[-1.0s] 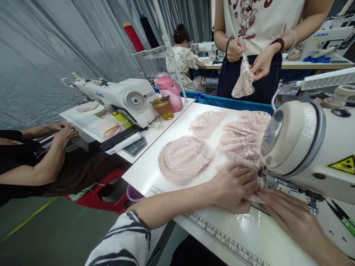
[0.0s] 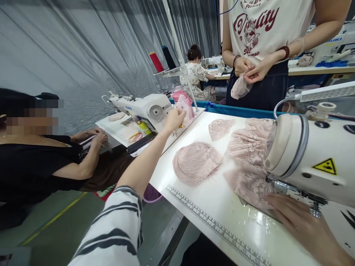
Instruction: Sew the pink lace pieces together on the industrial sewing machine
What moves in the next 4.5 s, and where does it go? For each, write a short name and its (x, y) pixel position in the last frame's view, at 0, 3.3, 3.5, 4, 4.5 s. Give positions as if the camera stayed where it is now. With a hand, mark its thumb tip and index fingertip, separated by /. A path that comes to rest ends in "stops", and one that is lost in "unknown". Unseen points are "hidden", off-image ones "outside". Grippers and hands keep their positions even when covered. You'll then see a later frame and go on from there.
gathered pink lace fabric: (250, 170) hidden (250, 169) (248, 165) (249, 161)
pink lace piece with sheer mesh: (184, 112) (189, 115) (197, 123) (198, 128) (198, 128)
left hand: (187, 114)/(186, 118) (186, 93)/(186, 92) (198, 102)/(197, 100) (237, 185)/(243, 167) (260, 193)/(259, 197)

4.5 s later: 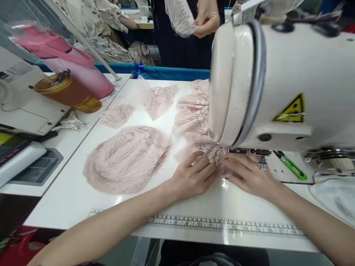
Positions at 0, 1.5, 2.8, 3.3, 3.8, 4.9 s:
left hand: (215, 168)/(215, 172) (212, 166)/(221, 157) (214, 163)/(216, 153) (214, 164)/(217, 154) (215, 162)/(219, 154) (215, 170)/(205, 169)
right hand: (228, 171)/(222, 162) (228, 170)/(217, 169) (228, 162)/(218, 161) (233, 162)/(221, 158) (231, 157)/(224, 158) (228, 167)/(218, 167)

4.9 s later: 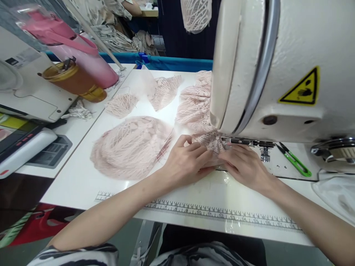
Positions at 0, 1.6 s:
left hand: (215, 161)/(206, 160) (212, 161)/(217, 157)
right hand: (229, 159)/(218, 159) (223, 167)/(222, 169)

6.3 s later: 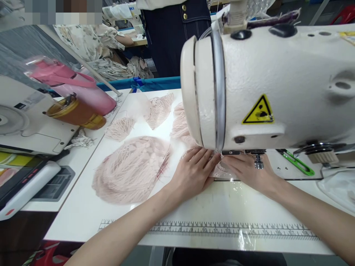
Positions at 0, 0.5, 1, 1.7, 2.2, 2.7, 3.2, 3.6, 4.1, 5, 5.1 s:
gathered pink lace fabric: (186, 137) (187, 137) (188, 138) (187, 137) (193, 139) (196, 139) (194, 139) (191, 138) (188, 138) stops
left hand: (213, 170)/(219, 157) (215, 170)/(219, 156) (213, 170)/(220, 161) (208, 166)/(216, 158) (216, 177)/(208, 180) (213, 173)/(207, 183) (213, 175)/(212, 178) (212, 177)/(220, 158) (211, 176)/(221, 160) (215, 174)/(221, 158) (214, 173)/(221, 158)

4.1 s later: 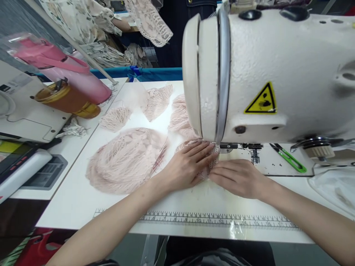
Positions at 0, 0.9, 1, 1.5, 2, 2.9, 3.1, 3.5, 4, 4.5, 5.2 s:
gathered pink lace fabric: (185, 132) (182, 130) (184, 130) (189, 128) (193, 127) (188, 124) (188, 124) (187, 122) (186, 122) (191, 121) (185, 120)
left hand: (207, 170)/(218, 155) (211, 168)/(218, 152) (210, 167)/(217, 153) (207, 168)/(219, 153) (206, 165)/(217, 156) (204, 159)/(210, 153) (203, 158)/(210, 152) (204, 159)/(211, 151) (207, 158)/(214, 152) stops
right hand: (217, 173)/(213, 178) (226, 167)/(217, 171) (227, 165)/(219, 171) (224, 161)/(223, 163) (225, 162)/(218, 164) (222, 163)/(211, 163) (222, 163)/(211, 161) (225, 159)/(214, 156) (225, 155)/(215, 149) (224, 151)/(218, 148) (223, 160)/(215, 151)

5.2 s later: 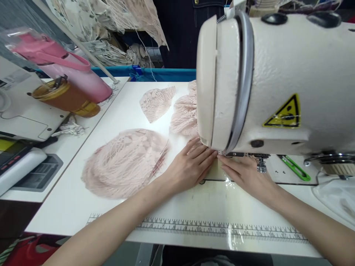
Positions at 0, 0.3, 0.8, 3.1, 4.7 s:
rounded pink lace piece: (125, 163) (125, 163) (125, 163) (49, 143) (206, 196)
left hand: (209, 165)/(216, 156) (210, 165)/(216, 157) (211, 164)/(215, 154) outside/(1, 134) (213, 178)/(223, 160)

